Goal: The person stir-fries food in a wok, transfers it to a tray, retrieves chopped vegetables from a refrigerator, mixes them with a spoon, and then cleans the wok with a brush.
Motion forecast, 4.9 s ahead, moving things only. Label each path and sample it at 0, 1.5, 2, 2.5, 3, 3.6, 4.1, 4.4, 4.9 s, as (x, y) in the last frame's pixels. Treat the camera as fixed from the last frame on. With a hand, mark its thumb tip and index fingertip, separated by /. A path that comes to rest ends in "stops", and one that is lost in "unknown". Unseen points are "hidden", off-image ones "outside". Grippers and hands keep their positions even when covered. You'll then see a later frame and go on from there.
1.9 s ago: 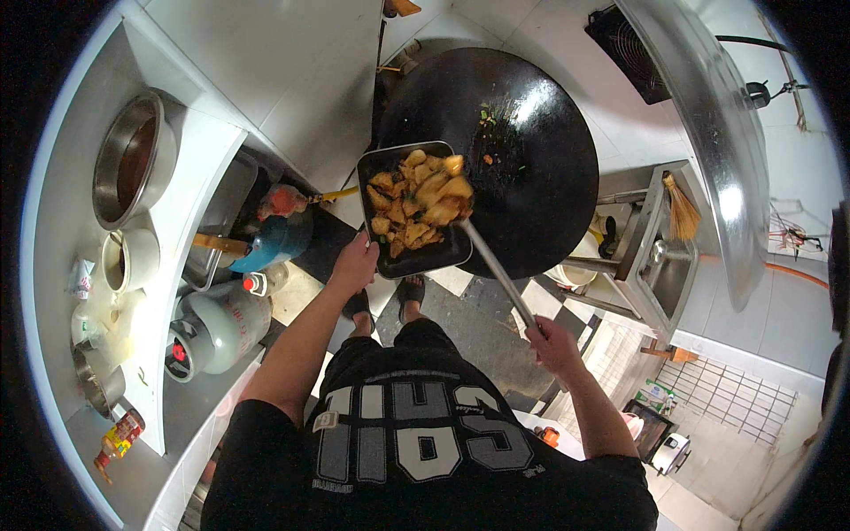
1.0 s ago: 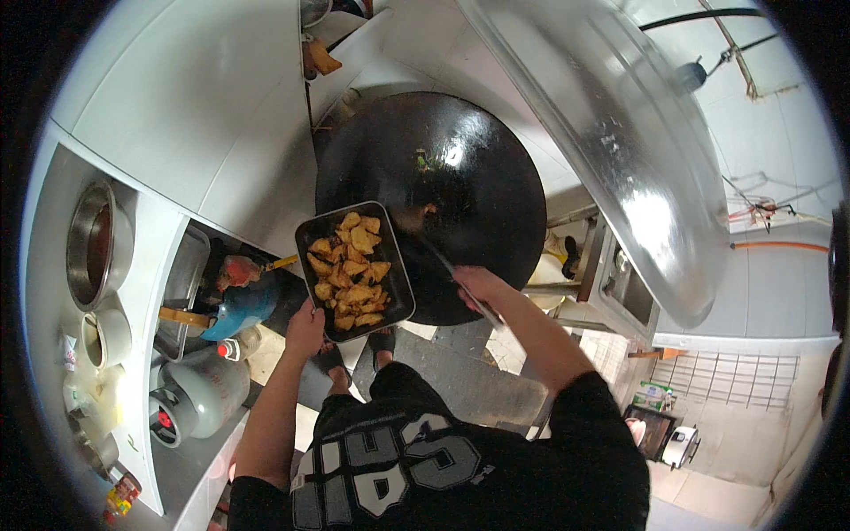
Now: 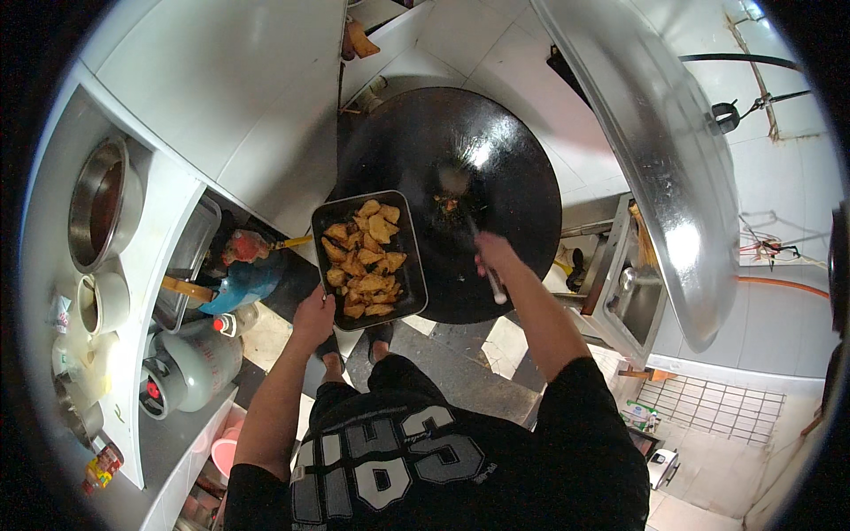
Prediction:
long-handled metal spatula: (475, 234) (457, 218) (470, 161) (439, 274) (422, 294) (448, 301) (437, 326) (448, 295) (430, 302)
right hand: (472, 242)/(470, 245) (466, 247)/(465, 243) (481, 202)/(483, 189) (502, 346)/(507, 325) (476, 368)/(477, 346) (506, 376)/(507, 356) (484, 401)/(489, 379) (477, 384)/(485, 365) (472, 373)/(474, 358)

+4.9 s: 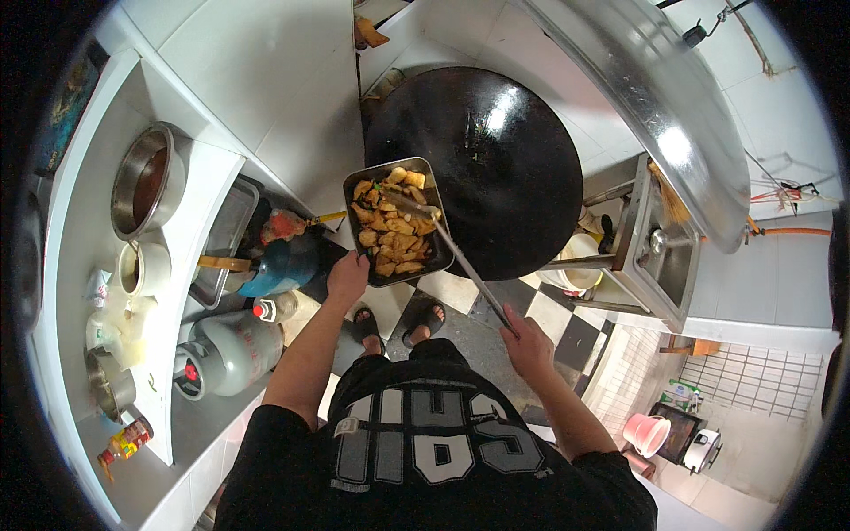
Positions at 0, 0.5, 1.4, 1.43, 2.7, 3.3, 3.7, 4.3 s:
metal tray of fried tofu: (397, 222) (395, 222) (454, 230) (462, 232) (683, 394) (692, 419) (695, 434) (673, 489)
long-handled metal spatula: (458, 256) (487, 218) (485, 293) (484, 301) hidden hidden hidden hidden
left hand: (363, 256)/(358, 262) (364, 275)/(361, 288) (395, 281)/(387, 285) (402, 285)/(394, 285) (670, 379)/(660, 379) (685, 363)/(679, 358) (659, 335)/(659, 326) (702, 411)/(698, 406)
right hand: (504, 325)/(505, 311) (522, 304)/(528, 279) (487, 295)/(494, 285) (492, 300)/(500, 290) (661, 422)/(660, 416) (674, 439)/(674, 436) (678, 448)/(678, 446) (663, 490)/(663, 488)

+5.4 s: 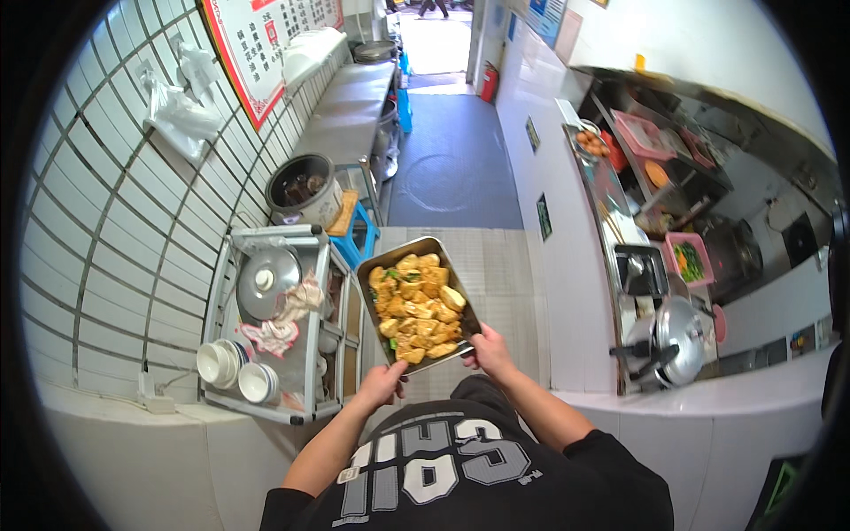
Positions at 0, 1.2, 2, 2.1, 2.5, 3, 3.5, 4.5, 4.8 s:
metal tray of fried tofu: (418, 304) (372, 107) (359, 126) (357, 127) (352, 126) (352, 126) hidden hidden hidden
left hand: (403, 360)/(404, 382) (390, 157)/(398, 171) (372, 193)/(385, 200) (374, 192)/(388, 199) (384, 203)/(394, 215) (452, 306)/(464, 315) (496, 406)/(504, 400) outside (552, 530)/(552, 524)
right hand: (472, 333)/(461, 326) (409, 147)/(406, 154) (390, 143)/(393, 149) (389, 142)/(393, 149) (396, 149)/(407, 153) (400, 227)/(396, 229) (376, 337)/(374, 339) outside outside

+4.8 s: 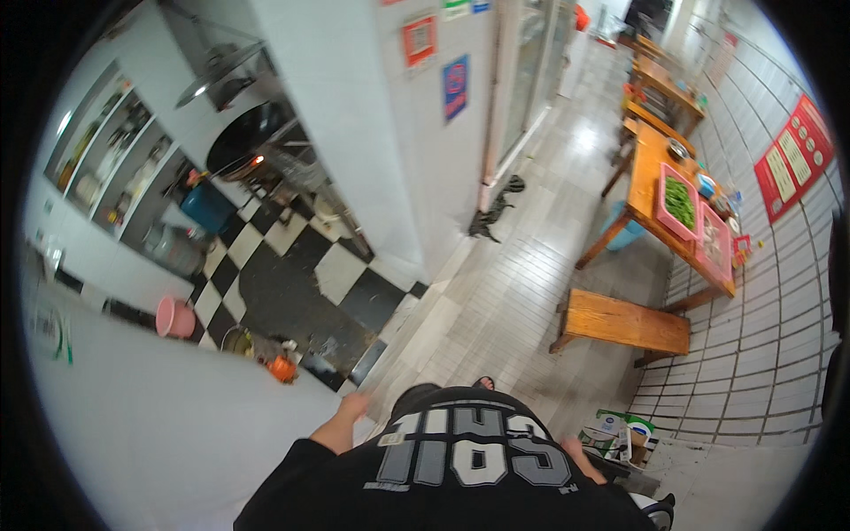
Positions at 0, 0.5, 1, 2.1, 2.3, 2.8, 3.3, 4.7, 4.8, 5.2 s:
sliding glass refrigerator door: (517, 82) (517, 82) (517, 82) (519, 30) (526, 28) (558, 15) (546, 18) (553, 34) (558, 45) (543, 41)
dark tray of chopped greens: hidden hidden hidden hidden hidden (515, 47) (509, 60) (534, 114) (535, 123) (533, 152)
left hand: (369, 404)/(367, 406) (446, 256)/(443, 264) (520, 103)/(501, 108) (515, 101)/(499, 103) (525, 96)/(508, 97) (540, 60)/(535, 60) (494, 52)/(490, 55) (534, 133)/(528, 132) (535, 144)/(531, 143) (548, 180)/(535, 182)
right hand: (560, 433)/(560, 436) (562, 269)/(562, 271) (596, 216)/(593, 221) (610, 159)/(607, 165) (590, 135)/(588, 141) (568, 106)/(565, 112) (570, 107)/(567, 113) (539, 78)/(538, 80) (538, 76)/(535, 78) (530, 76)/(529, 78)

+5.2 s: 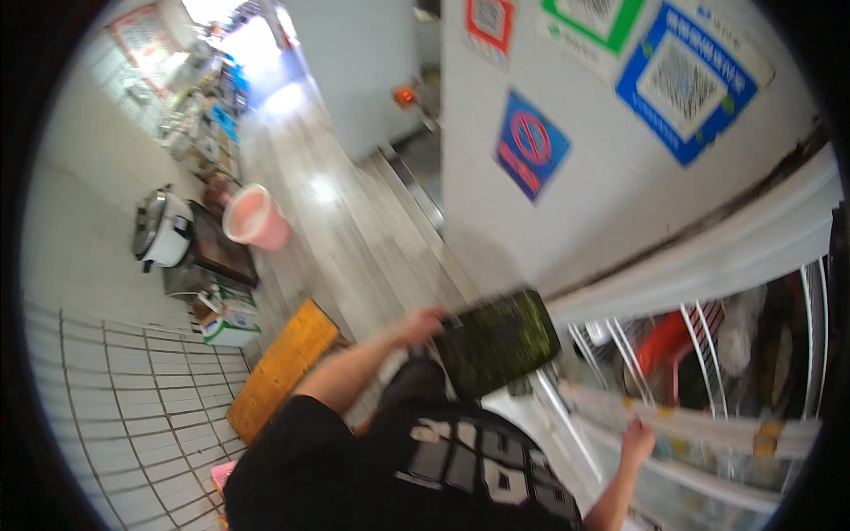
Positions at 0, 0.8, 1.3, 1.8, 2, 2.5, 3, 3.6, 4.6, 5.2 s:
sliding glass refrigerator door: (691, 471) (680, 395) hidden hidden hidden hidden hidden hidden hidden hidden
dark tray of chopped greens: (495, 342) (366, 181) (289, 130) (249, 120) (240, 106) (220, 96) (236, 68) (318, 31) (314, 19) (306, 12)
left hand: (439, 329)/(448, 316) (323, 206)/(327, 199) (259, 159)/(260, 153) (231, 144)/(231, 142) (221, 126)/(223, 125) (206, 111)/(206, 110) (219, 79)/(220, 78) (254, 40)/(256, 44) (302, 10)/(304, 11) (291, 3)/(295, 4)
right hand: (639, 421)/(638, 423) (569, 358)/(590, 354) (419, 204)/(426, 203) (343, 134)/(349, 138) (345, 128)/(354, 131) (253, 92)/(258, 98) (246, 63)/(248, 71) (326, 29)/(327, 32) (305, 15)/(310, 15) (286, 6)/(292, 2)

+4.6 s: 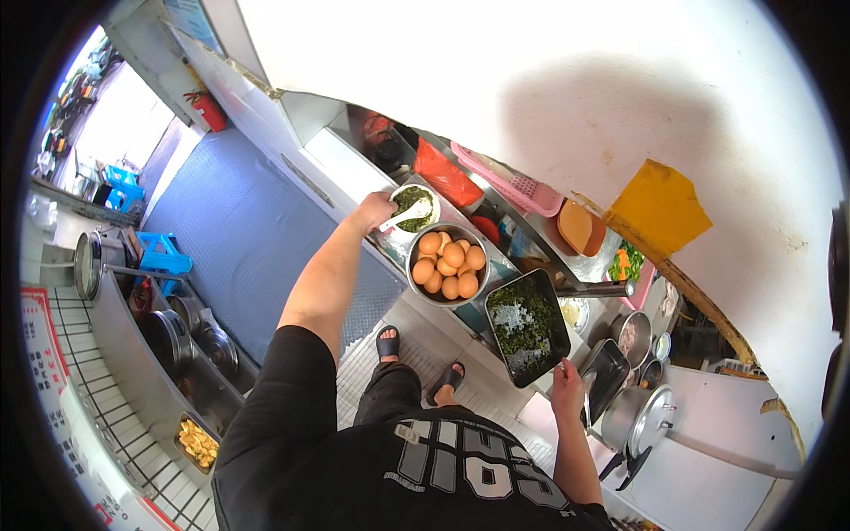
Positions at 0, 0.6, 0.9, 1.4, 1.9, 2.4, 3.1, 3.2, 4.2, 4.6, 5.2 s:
small white bowl: (414, 208) (460, 243) (543, 330) (564, 353) (556, 327) (553, 326) (538, 333) (538, 331) (365, 218) (387, 211) (388, 214)
white soup spoon: (408, 214) (426, 240) (526, 330) (554, 349) (545, 340) (543, 325) (524, 327) (519, 326) (534, 328) (524, 317) (501, 337)
left hand: (394, 204)/(399, 204) (414, 237)/(413, 224) (511, 325)/(500, 306) (532, 338)/(525, 323) (527, 328)/(523, 299) (523, 326)/(521, 296) (510, 317)/(501, 304) (508, 316)/(500, 304) (343, 218)/(336, 218) (366, 215)/(364, 214) (443, 322)/(438, 325)
right hand: (557, 370)/(564, 362) (491, 349)/(501, 318) (510, 361)/(529, 330) (560, 367)/(560, 361) (557, 362)/(556, 354) (560, 356)/(556, 334) (540, 352)/(538, 337) (536, 354)/(534, 340) (544, 353)/(546, 344) (546, 343)/(542, 326) (530, 356)/(522, 340)

